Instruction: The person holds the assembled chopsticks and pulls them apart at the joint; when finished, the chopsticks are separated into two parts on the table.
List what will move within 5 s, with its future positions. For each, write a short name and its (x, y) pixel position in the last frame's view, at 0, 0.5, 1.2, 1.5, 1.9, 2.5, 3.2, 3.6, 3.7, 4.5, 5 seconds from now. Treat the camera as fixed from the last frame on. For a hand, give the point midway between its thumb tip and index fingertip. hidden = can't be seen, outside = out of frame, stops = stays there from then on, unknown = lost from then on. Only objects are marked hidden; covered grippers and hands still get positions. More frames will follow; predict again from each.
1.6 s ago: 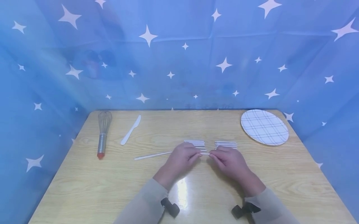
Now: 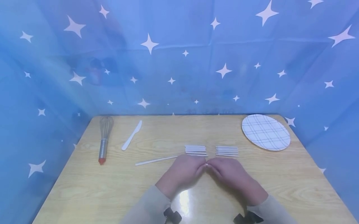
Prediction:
white chopstick: (206, 164) (207, 168) (206, 165) (207, 164) (209, 165) (207, 163) (204, 166) (209, 167) (210, 169) (199, 157) (200, 159)
left hand: (209, 168) (207, 171) (204, 167) (208, 167) (207, 167) (207, 165) (200, 160) (209, 169) (209, 170) (203, 160) (208, 159)
right hand: (210, 166) (213, 171) (214, 168) (212, 165) (216, 168) (212, 164) (215, 167) (216, 168) (217, 169) (228, 158) (224, 161)

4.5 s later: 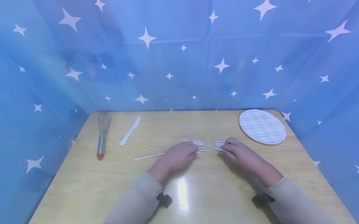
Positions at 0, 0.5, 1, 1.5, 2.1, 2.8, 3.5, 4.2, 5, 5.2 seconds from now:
white chopstick: (155, 156) (155, 156) (155, 156) (155, 156) (154, 158) (162, 154) (194, 156) (205, 157) (205, 158) (205, 161)
left hand: (201, 155) (206, 154) (201, 152) (164, 154) (152, 158) (165, 156) (198, 158) (209, 159) (207, 161) (208, 162)
right hand: (225, 153) (221, 155) (219, 153) (196, 154) (172, 156) (173, 154) (200, 157) (213, 158) (212, 160) (213, 165)

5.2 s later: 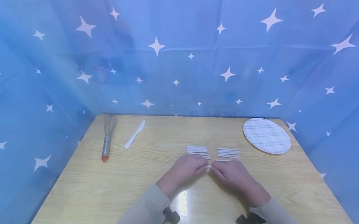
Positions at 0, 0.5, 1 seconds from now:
white chopstick: (209, 167) (186, 157) hidden
left hand: (212, 168) (197, 157) unknown
right hand: (218, 171) (238, 165) unknown

